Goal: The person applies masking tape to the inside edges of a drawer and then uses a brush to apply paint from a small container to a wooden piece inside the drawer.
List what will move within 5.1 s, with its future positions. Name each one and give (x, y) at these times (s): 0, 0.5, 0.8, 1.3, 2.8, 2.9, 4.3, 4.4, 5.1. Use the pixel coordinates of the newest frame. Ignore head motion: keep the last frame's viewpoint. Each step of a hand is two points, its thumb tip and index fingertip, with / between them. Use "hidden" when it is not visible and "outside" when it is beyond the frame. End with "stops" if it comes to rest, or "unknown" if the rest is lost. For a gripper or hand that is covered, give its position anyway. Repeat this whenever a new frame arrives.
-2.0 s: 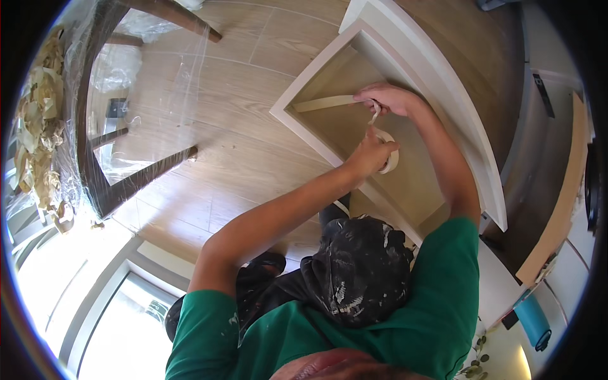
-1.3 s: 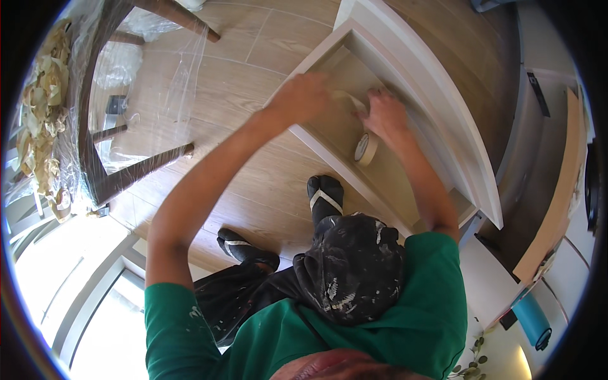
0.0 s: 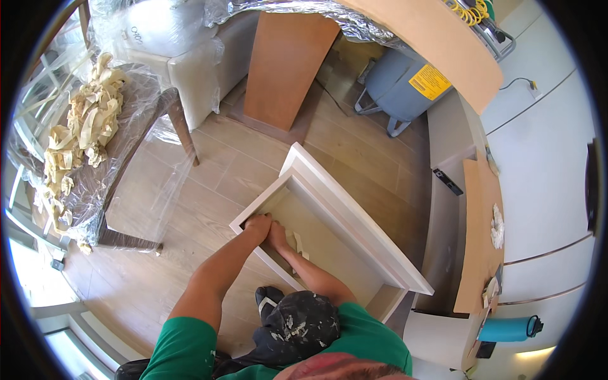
roll of beige masking tape: (299, 256) (299, 256) (299, 256) (299, 256) (299, 256) (299, 256) (252, 251) (239, 259) (166, 269)
left hand: (266, 224)/(265, 219) (266, 226)/(265, 217) (263, 222)/(261, 213) (265, 225)/(264, 216) (263, 228)/(262, 218) (264, 229)/(263, 218) (215, 278)/(226, 267) (201, 276)/(209, 262) (216, 252)/(214, 230)
right hand: (264, 227)/(263, 224) (262, 232)/(264, 229) (259, 229)/(261, 226) (265, 237)/(266, 234) (288, 243)/(289, 240) (289, 243)/(291, 240) (276, 223)/(275, 216) (270, 230)/(269, 222) (264, 232)/(264, 230)

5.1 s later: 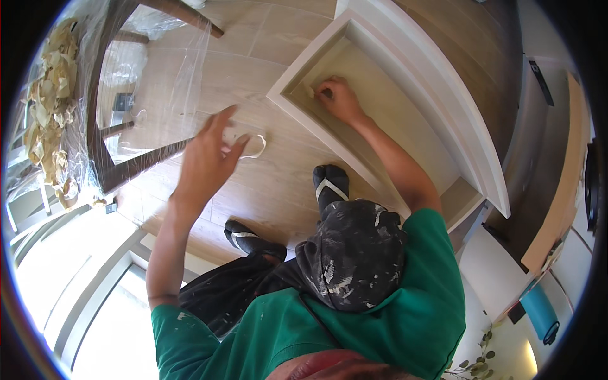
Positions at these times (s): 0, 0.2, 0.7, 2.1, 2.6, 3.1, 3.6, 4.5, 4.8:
left hand: (248, 139)/(241, 109) (317, 104)/(320, 91) (334, 92)/(327, 93) (313, 88)/(318, 84) (310, 85)/(320, 80) (306, 81)/(319, 83) (329, 93)/(333, 101) (205, 190)/(212, 183) (209, 190)/(216, 184)
right hand: (319, 95)/(319, 93) (323, 93)/(325, 91) (325, 84)/(325, 86) (324, 81)/(324, 84) (322, 80)/(327, 89) (322, 79)/(321, 81) (316, 81)/(313, 81) (310, 100)/(312, 88) (310, 101)/(313, 93)

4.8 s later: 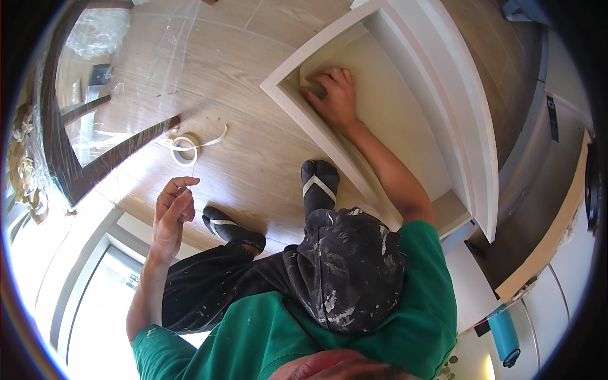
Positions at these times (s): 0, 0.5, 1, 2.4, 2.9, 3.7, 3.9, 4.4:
left hand: (188, 192)/(196, 181) (190, 193)/(199, 183) (196, 195)/(204, 184) (199, 197)/(204, 186) (198, 197)/(204, 185) (199, 207)/(205, 190) (203, 206)/(210, 190) (198, 214)/(204, 198)
right hand: (309, 89)/(314, 80) (300, 87)/(302, 82) (299, 86)/(299, 80) (303, 83)/(297, 81) (309, 89)/(296, 82) (303, 84)/(294, 79) (304, 87)/(293, 80) (317, 80)/(305, 72)

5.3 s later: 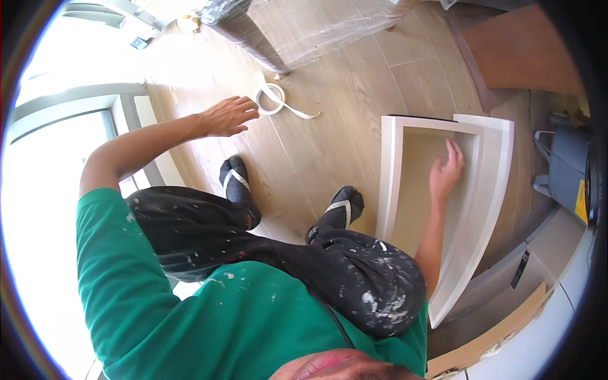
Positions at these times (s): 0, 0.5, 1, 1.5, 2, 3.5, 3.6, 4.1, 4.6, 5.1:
roll of beige masking tape: (270, 99) (286, 131) (398, 258) (317, 339) outside outside outside outside outside outside
left hand: (247, 130)/(257, 115) (273, 140)/(277, 134) (370, 276)/(406, 266) (301, 346)/(303, 340) (395, 372)/(411, 361) (320, 328)/(340, 325) (311, 325)/(332, 316) (322, 309)/(327, 288) (331, 311)/(346, 290) (372, 296)/(387, 288)
right hand: (441, 157)/(448, 142) (474, 190)/(477, 174) (314, 348)/(384, 337) (289, 353)/(317, 355) outside outside outside outside outside outside

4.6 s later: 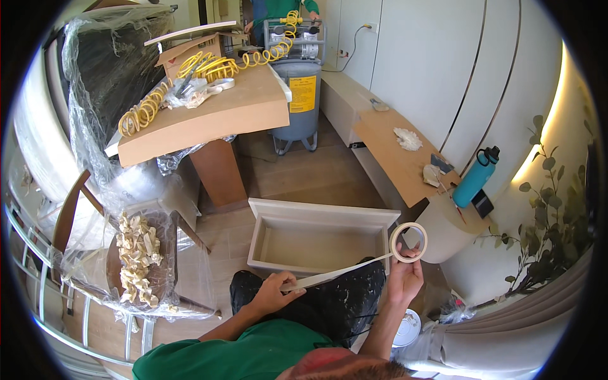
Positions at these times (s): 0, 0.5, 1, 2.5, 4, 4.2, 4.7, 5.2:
roll of beige masking tape: (409, 242) (412, 242) (399, 260) (362, 285) hidden hidden hidden hidden
left hand: (303, 291)/(292, 285) (286, 272)/(286, 267) (273, 219)/(276, 214) (359, 134)/(369, 109) (371, 231)/(371, 230) (366, 241)/(365, 239) stops
right hand: (417, 257)/(420, 242) (422, 258)/(423, 245) (411, 275)/(419, 256) (357, 291)/(378, 272) (373, 294)/(373, 288) (376, 293)/(376, 286) (378, 279)/(377, 276) (377, 277)/(378, 273)

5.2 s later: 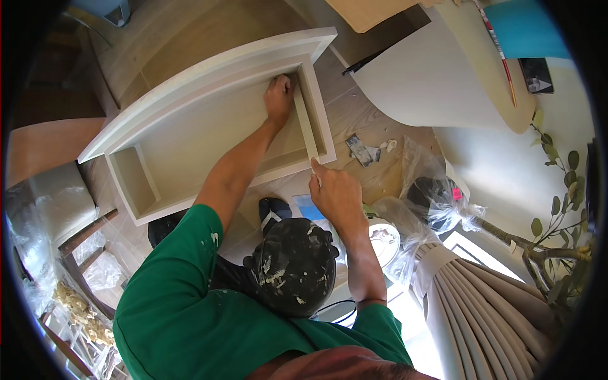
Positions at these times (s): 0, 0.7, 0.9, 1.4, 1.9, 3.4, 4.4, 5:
right hand: (315, 176)/(315, 162) (315, 177)/(315, 162) (314, 177)/(314, 163) (314, 177)/(314, 163) (315, 176)/(317, 161) (324, 185)/(325, 169) (318, 174)/(320, 161) (319, 176)/(320, 161)

